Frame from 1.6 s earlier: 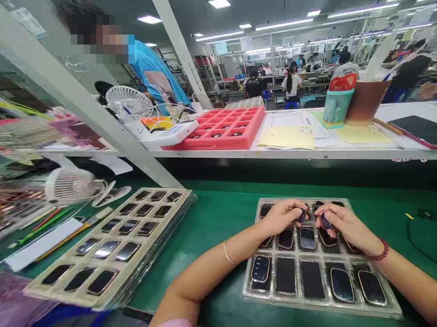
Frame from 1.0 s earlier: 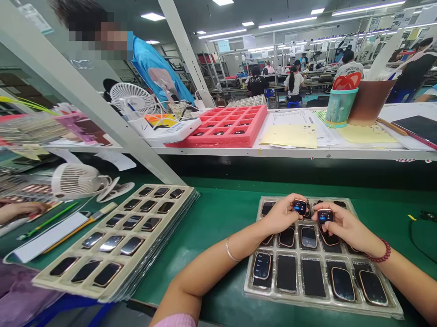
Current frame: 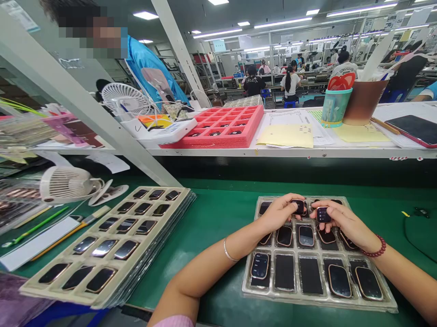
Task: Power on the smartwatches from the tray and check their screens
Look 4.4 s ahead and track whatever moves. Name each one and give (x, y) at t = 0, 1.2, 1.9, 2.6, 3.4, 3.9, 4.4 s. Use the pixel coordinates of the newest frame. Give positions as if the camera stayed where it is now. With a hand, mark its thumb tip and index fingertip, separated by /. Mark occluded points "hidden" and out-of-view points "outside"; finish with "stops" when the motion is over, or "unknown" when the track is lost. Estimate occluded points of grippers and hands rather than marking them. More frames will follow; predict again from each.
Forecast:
left hand: (302, 206)/(305, 202) (305, 211)/(308, 207) (303, 212)/(306, 203) (302, 217)/(305, 201) (303, 215)/(305, 204) (300, 217)/(307, 202) (306, 212)/(307, 194)
right hand: (324, 209)/(313, 207) (320, 214)/(311, 210) (321, 216)/(312, 203) (320, 221)/(311, 205) (320, 223)/(311, 206) (322, 223)/(311, 206) (321, 215)/(311, 198)

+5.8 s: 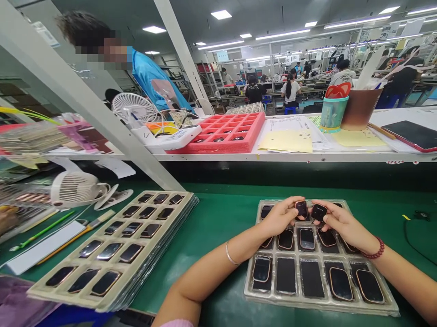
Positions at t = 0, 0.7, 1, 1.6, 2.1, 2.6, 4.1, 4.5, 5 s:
rose-gold smartwatch: (301, 209) (292, 237) (290, 281) (287, 273) stops
rose-gold smartwatch: (318, 213) (327, 240) (312, 275) stops
rose-gold smartwatch: (341, 283) (341, 283) (341, 283) (325, 223) (306, 212) (303, 211) (303, 218) stops
rose-gold smartwatch: (369, 285) (369, 285) (365, 266) (357, 232) (327, 209) (324, 214) (327, 220) stops
left hand: (305, 212)/(306, 200) (301, 239)/(303, 239) (302, 264)/(302, 260) (330, 232)/(333, 224) (310, 213)/(311, 200) (304, 221)/(310, 202) (310, 220)/(312, 215) (311, 220)/(313, 215) (307, 222)/(311, 212)
right hand: (321, 215)/(311, 202) (317, 242)/(317, 245) (331, 261)/(328, 264) (348, 232)/(352, 229) (332, 211)/(321, 201) (323, 218)/(314, 206) (324, 218)/(317, 215) (324, 218)/(318, 216) (325, 219)/(316, 211)

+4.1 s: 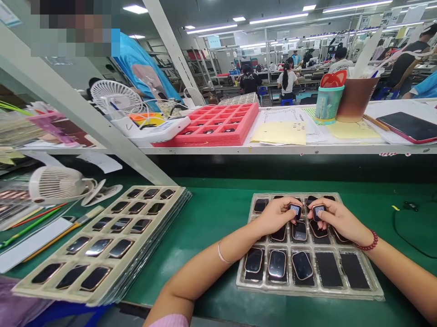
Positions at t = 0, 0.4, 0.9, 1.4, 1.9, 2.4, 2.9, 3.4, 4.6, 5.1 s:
left hand: (301, 213)/(304, 208) (302, 214)/(305, 208) (299, 215)/(302, 206) (298, 217)/(301, 203) (301, 213)/(303, 201) (299, 216)/(302, 199) (300, 212)/(303, 208) (300, 212)/(303, 208) (296, 214)/(301, 204) (297, 216)/(301, 203)
right hand: (315, 210)/(309, 208) (315, 211)/(309, 209) (316, 212)/(308, 204) (314, 219)/(305, 205) (314, 215)/(307, 204) (315, 215)/(308, 203) (314, 211)/(307, 207) (314, 212)/(307, 208) (315, 217)/(305, 206) (315, 218)/(306, 206)

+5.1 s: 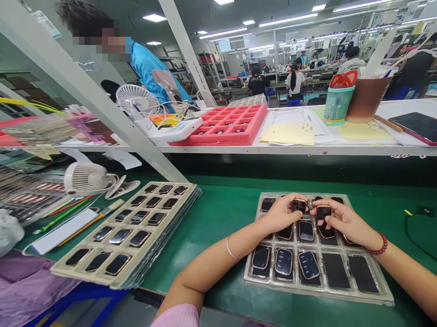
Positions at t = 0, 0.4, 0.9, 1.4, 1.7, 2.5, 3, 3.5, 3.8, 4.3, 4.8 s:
left hand: (303, 215)/(308, 203) (301, 217)/(307, 200) (306, 215)/(306, 201) (307, 213)/(306, 205) (307, 208)/(306, 207) (306, 215)/(306, 203) (306, 212)/(306, 202) (305, 203)/(307, 206) (302, 200)/(308, 203) (304, 209)/(310, 197) (302, 216)/(310, 199)
right hand: (321, 218)/(312, 206) (322, 218)/(313, 203) (321, 218)/(313, 205) (321, 217)/(311, 206) (321, 214)/(312, 207) (320, 218)/(311, 208) (320, 217)/(313, 210) (323, 214)/(316, 216) (325, 209)/(316, 212) (321, 216)/(318, 217) (321, 221)/(317, 213)

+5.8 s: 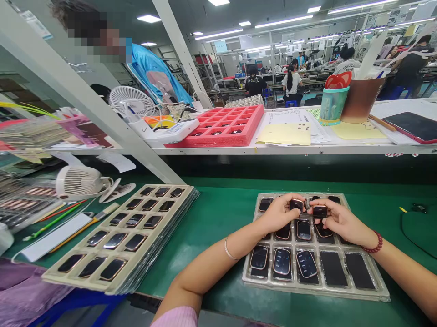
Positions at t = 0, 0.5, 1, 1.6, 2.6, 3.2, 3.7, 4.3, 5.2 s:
rose-gold smartwatch: (296, 206) (297, 204) (290, 190) (300, 205) (302, 210) (301, 210) (300, 210) (300, 210) (307, 239)
rose-gold smartwatch: (320, 212) (320, 208) (334, 195) (324, 207) (325, 213) stops
left hand: (302, 213)/(306, 202) (303, 216)/(305, 196) (283, 181)/(301, 194) (306, 219)/(307, 198) (306, 217)/(311, 204) (305, 219)/(310, 205) (308, 215)/(310, 207) (308, 216)/(311, 206) (299, 263)/(323, 233)
right hand: (322, 224)/(310, 206) (320, 219)/(313, 197) (342, 188)/(321, 198) (320, 217)/(315, 200) (320, 218)/(315, 207) stops

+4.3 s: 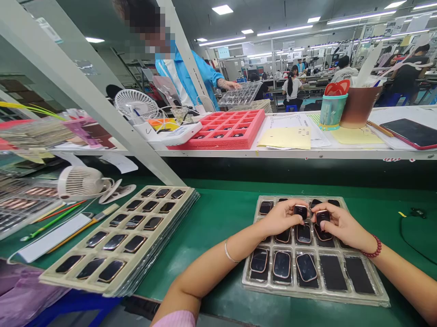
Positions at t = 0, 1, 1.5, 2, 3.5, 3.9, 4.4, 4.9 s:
rose-gold smartwatch: (300, 213) (307, 241) (305, 323) (310, 218) (292, 214) (299, 207) (297, 205) (302, 208)
rose-gold smartwatch: (322, 217) (325, 217) (339, 248) outside hidden (318, 208) (317, 209) (314, 210)
left hand: (308, 219)/(311, 209) (299, 263)/(322, 235) outside/(349, 311) (318, 229)/(317, 210) (283, 242)/(302, 206) (307, 214)/(308, 205) (303, 212)/(304, 198) (305, 213)/(305, 195)
right hand: (319, 222)/(312, 213) (321, 222)/(314, 211) (353, 244)/(323, 229) outside/(340, 311) unknown

